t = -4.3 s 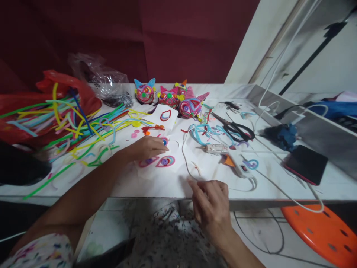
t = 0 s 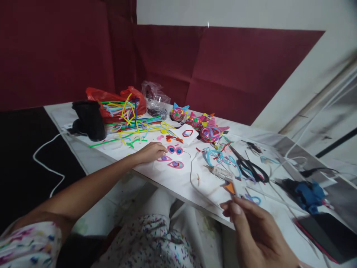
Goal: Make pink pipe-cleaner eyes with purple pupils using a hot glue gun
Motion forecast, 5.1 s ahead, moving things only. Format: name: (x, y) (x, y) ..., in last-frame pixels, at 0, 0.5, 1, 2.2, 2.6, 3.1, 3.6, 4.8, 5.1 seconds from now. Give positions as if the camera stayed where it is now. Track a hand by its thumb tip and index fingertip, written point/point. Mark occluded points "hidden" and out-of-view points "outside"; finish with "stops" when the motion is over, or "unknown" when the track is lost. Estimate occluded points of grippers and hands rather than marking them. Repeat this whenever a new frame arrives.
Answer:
short red pipe-cleaner piece: (198, 150) (198, 150) (198, 150) (198, 150) (198, 150) (198, 150) (196, 137) (172, 176) (167, 160)
left hand: (164, 152)/(168, 154) (160, 161)/(164, 157) (162, 158)/(165, 158) (171, 156)/(175, 157) (191, 177)/(191, 183) (194, 175)/(196, 179) (196, 175)/(198, 177) (169, 179)/(172, 181) (167, 161)/(166, 160)
right hand: (231, 205)/(232, 199) (203, 199)/(200, 196) (200, 184)/(199, 180) (198, 167)/(199, 169) (199, 180)/(196, 179) (204, 145)/(204, 145) (193, 138)/(194, 139) (172, 177)/(173, 182) (170, 157)/(169, 160)

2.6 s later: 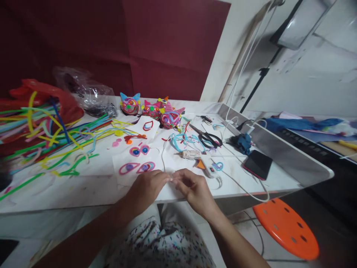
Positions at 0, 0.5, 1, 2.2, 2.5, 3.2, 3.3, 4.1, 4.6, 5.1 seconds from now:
short red pipe-cleaner piece: (165, 139) (165, 139) (158, 131) (144, 192) (132, 174) (124, 170) stops
left hand: (166, 178)/(168, 184) (168, 173)/(171, 176) (170, 172)/(172, 172) (141, 198)/(146, 198) (133, 177)/(131, 175) (122, 174)/(126, 170) stops
right hand: (174, 180)/(172, 180) (168, 136)/(168, 136) (155, 133)/(156, 133) (144, 196)/(147, 200) (135, 169)/(135, 174) (132, 163)/(127, 168) stops

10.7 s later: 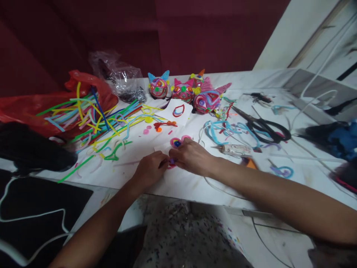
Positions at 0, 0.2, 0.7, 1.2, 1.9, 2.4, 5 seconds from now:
white hot glue gun with orange trigger: (248, 153) (248, 153) (248, 153) (248, 153) (248, 153) (248, 153) (278, 136)
left hand: (166, 162)/(169, 163) (170, 161)/(171, 161) (173, 164)/(173, 165) stops
right hand: (174, 159)/(173, 159) (175, 158)/(174, 157) (176, 157)/(174, 156) (176, 158)/(174, 158) (188, 155)/(178, 147) (236, 163)/(228, 158) (274, 161)/(279, 151)

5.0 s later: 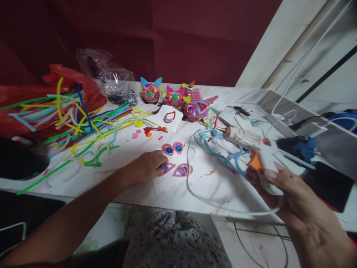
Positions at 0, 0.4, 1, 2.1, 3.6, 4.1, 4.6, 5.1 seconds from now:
white hot glue gun with orange trigger: (258, 147) (236, 161) (210, 161) (198, 155) (187, 153) (184, 153) stops
right hand: (255, 170)/(259, 160) (233, 183)/(245, 183) (213, 184)/(223, 189) (197, 172)/(203, 175) (187, 171)/(201, 168) (184, 174)/(198, 167) (183, 175)/(198, 165) (181, 175)/(195, 167)

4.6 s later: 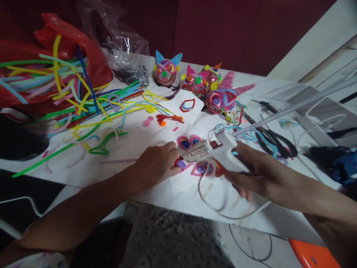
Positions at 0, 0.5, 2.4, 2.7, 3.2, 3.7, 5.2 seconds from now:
white hot glue gun with orange trigger: (216, 152) (214, 153) (212, 158) (215, 156) (212, 155) (211, 155) (242, 159)
right hand: (218, 183)/(235, 171) (215, 182)/(230, 172) (222, 184)/(225, 174) (223, 179)/(230, 175) (219, 181)/(226, 172) (217, 180)/(226, 171) (245, 184)/(256, 189)

